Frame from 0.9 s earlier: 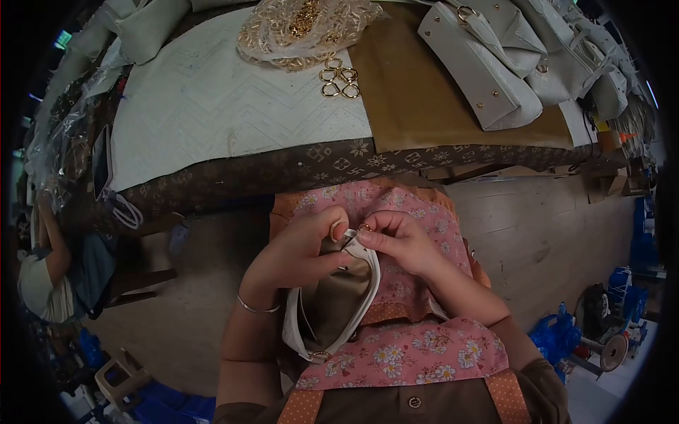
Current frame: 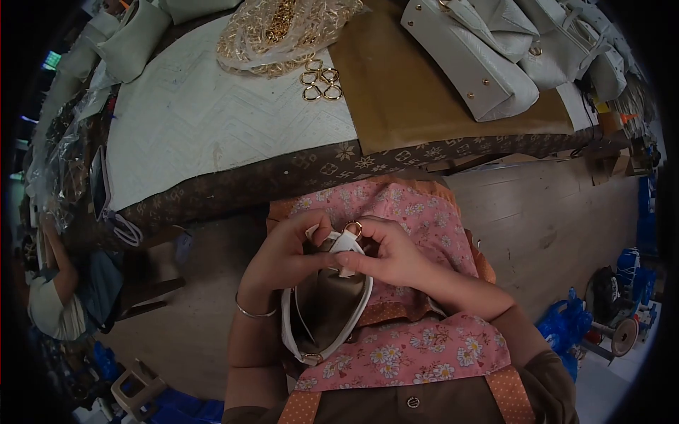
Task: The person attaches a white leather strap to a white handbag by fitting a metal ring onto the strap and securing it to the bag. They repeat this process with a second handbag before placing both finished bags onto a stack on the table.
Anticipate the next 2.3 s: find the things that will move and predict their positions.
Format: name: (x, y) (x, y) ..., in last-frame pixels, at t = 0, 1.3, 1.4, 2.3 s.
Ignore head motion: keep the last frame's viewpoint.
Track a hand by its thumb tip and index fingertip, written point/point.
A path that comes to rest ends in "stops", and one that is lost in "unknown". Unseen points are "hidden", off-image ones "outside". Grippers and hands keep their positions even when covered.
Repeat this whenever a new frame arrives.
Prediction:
white leather handbag: (327, 300) (329, 307) (324, 318) outside
smartphone with lilac lanyard: (99, 182) (99, 182) (99, 182) (97, 169)
left hand: (340, 262)/(317, 245) (336, 257)/(336, 241) (322, 269)/(326, 251) (104, 164)/(85, 175)
right hand: (342, 260)/(341, 250) (353, 257)/(343, 227) (363, 294)/(333, 236) (560, 25)/outside

